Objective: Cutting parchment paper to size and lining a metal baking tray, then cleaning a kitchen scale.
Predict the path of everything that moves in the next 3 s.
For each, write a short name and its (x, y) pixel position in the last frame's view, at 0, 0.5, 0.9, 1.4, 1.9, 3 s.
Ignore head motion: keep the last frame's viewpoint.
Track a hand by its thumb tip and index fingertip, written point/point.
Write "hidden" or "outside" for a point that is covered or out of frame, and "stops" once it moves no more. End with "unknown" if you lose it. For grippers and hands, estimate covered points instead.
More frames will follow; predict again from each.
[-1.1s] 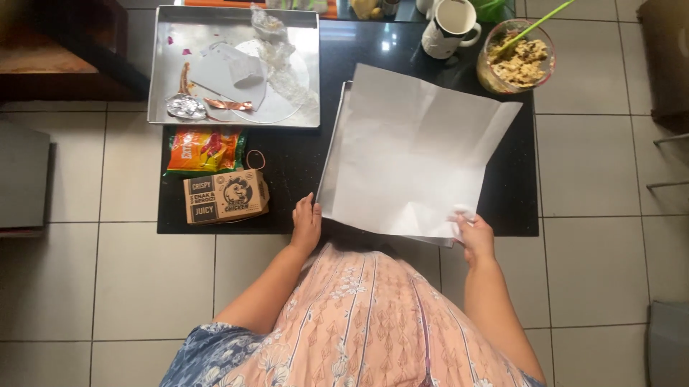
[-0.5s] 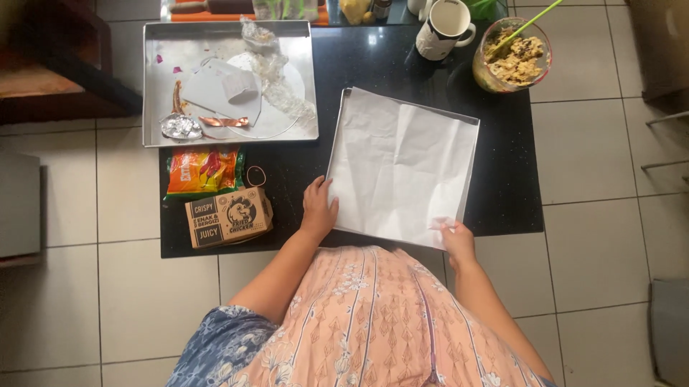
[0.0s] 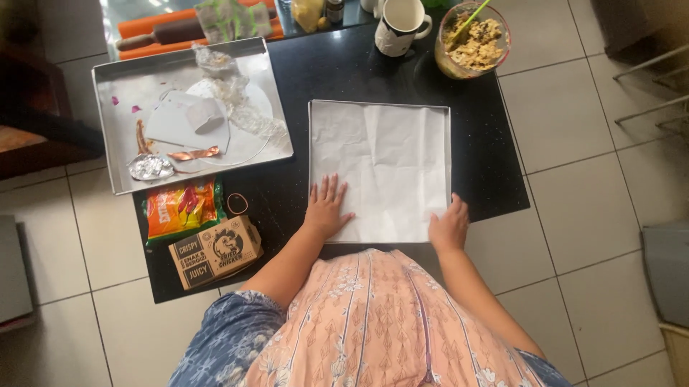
white parchment paper sheet: (380, 172) (374, 175) (372, 172) (370, 188) (520, 227) (641, 147)
square metal baking tray: (380, 173) (380, 173) (380, 173) (372, 188) (529, 231) (654, 145)
clear bowl of dough with green spatula: (473, 42) (473, 42) (473, 42) (473, 42) (473, 42) (443, 63)
left hand: (354, 214)/(345, 181) (356, 188)/(339, 161) (358, 193)/(348, 151) (325, 186)/(304, 170) (484, 199)/(469, 174) (429, 95)/(420, 80)
right hand: (433, 214)/(450, 196) (386, 193)/(392, 172) (413, 155)/(426, 136) (430, 234)/(441, 233) (564, 300)/(561, 296) outside

